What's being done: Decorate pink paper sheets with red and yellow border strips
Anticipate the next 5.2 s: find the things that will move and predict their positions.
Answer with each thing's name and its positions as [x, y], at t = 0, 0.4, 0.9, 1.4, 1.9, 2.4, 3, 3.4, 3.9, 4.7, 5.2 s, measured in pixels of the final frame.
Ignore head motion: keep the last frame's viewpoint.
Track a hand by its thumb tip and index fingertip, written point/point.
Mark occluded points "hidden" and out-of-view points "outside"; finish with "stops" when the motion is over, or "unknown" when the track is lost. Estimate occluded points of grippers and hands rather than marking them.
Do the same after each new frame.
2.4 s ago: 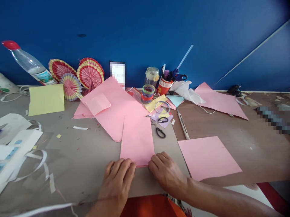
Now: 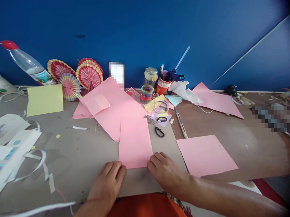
left hand: [113, 173]/[124, 170] [117, 169]/[122, 175] [111, 168]/[118, 172] [112, 170]/[121, 170] [111, 170]/[120, 170] [112, 166]/[121, 164] [112, 163]/[121, 161] [115, 162]/[120, 164] [117, 164]/[119, 170] [117, 168]/[120, 156] [124, 165]/[126, 158]
right hand: [160, 172]/[154, 172] [155, 167]/[156, 169] [155, 163]/[159, 169] [159, 169]/[152, 166] [156, 166]/[155, 169] [152, 161]/[153, 164] [153, 156]/[154, 161] [153, 157]/[156, 162] [157, 156]/[158, 162] [152, 166]/[149, 166] [149, 162]/[148, 164]

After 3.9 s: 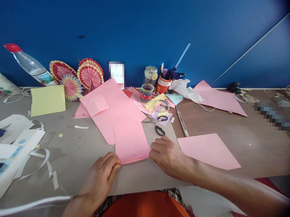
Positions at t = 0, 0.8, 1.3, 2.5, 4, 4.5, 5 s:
left hand: [117, 163]/[120, 168] [118, 166]/[120, 154] [124, 163]/[126, 156] [117, 159]/[118, 156] [114, 160]/[121, 161] [118, 165]/[118, 155] [116, 161]/[121, 162]
right hand: [157, 155]/[158, 161] [152, 165]/[149, 164] [149, 161]/[149, 163] [152, 157]/[149, 160] [151, 159]/[146, 160] [151, 157]/[148, 158] [153, 157]/[148, 158]

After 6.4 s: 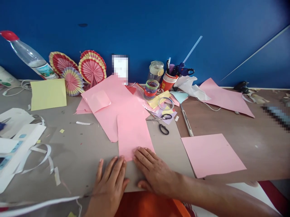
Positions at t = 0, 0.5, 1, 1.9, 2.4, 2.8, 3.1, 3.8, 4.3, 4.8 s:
pink paper sheet with red and yellow borders: [135, 136] [135, 137] [133, 137] [133, 133] [130, 131] [134, 127] [156, 144] [141, 167] [140, 169] [138, 168]
left hand: [127, 175]/[128, 163] [137, 184]/[134, 163] [141, 194]/[134, 162] [125, 166]/[131, 160] [123, 155]/[128, 153] [122, 142]/[128, 142] [131, 124]/[131, 128] [126, 136]/[127, 138] [126, 136]/[128, 138] [123, 137]/[128, 141]
right hand: [138, 186]/[133, 159] [137, 187]/[132, 157] [152, 195]/[144, 143] [157, 158]/[154, 159] [152, 148]/[153, 151] [157, 138]/[157, 142] [193, 122]/[198, 130] [154, 134]/[153, 137] [153, 134]/[154, 137] [154, 137]/[156, 142]

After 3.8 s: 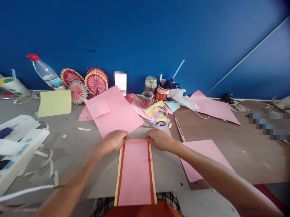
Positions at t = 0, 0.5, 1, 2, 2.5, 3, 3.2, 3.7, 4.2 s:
pink paper sheet with red and yellow borders: [136, 171] [136, 172] [134, 172] [133, 173] [131, 171] [131, 171] [131, 170] stops
left hand: [124, 141]/[124, 143] [124, 141]/[125, 143] [121, 142]/[125, 146] [118, 145]/[125, 146] [120, 141]/[124, 145] [122, 141]/[127, 141] [122, 139]/[126, 139] [122, 140]/[127, 142] [121, 138]/[124, 138]
right hand: [149, 139]/[149, 142] [149, 140]/[149, 143] [149, 142]/[151, 146] [154, 148]/[152, 152] [155, 148]/[152, 152] [153, 146]/[151, 150] [151, 145]/[150, 149] [151, 145]/[149, 149] [151, 145]/[146, 147]

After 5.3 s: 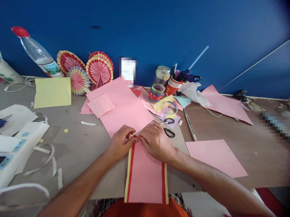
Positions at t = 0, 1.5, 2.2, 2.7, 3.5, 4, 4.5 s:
left hand: [136, 137]/[135, 134] [134, 136]/[132, 143] [135, 137]/[133, 144] [135, 138]/[133, 144] [135, 137]/[132, 144] [133, 138]/[137, 140] [136, 138]/[139, 132]
right hand: [141, 135]/[142, 140] [144, 138]/[145, 139] [152, 137]/[153, 144] [144, 140]/[145, 143] [164, 140]/[164, 145] [167, 140]/[160, 144] [168, 141]/[158, 141]

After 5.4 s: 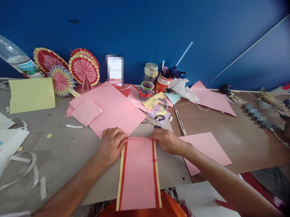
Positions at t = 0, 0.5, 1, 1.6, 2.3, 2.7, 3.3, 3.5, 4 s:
left hand: [124, 138]/[127, 140] [123, 139]/[126, 143] [122, 139]/[126, 143] [121, 142]/[125, 146] [117, 144]/[124, 148] [125, 143]/[125, 148] [125, 141]/[126, 143] [124, 141]/[125, 145] [121, 141]/[126, 143]
right hand: [158, 138]/[150, 142] [155, 140]/[151, 143] [155, 140]/[152, 144] [155, 141]/[155, 147] [157, 143]/[154, 148] [154, 142]/[151, 145] [154, 142]/[153, 142] stops

